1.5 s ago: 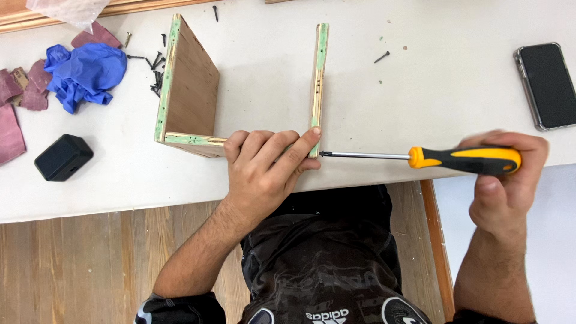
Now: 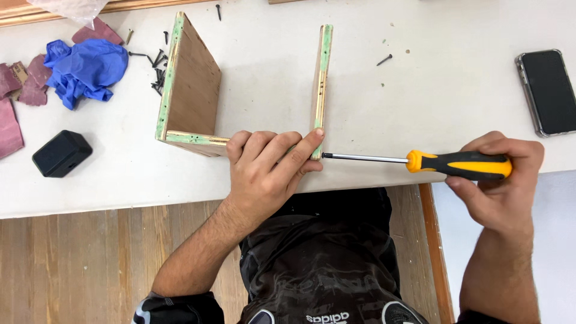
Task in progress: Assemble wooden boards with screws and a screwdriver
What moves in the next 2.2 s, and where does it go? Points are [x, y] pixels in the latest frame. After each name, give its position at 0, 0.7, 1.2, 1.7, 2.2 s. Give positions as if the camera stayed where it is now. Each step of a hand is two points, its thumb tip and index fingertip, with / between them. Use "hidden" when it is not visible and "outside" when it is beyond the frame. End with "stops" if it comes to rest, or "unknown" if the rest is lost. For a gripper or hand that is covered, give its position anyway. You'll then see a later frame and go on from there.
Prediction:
right hand: [448, 178]/[491, 150] [442, 187]/[471, 123] [421, 177]/[435, 155] [416, 180]/[427, 156] [410, 177]/[428, 155]

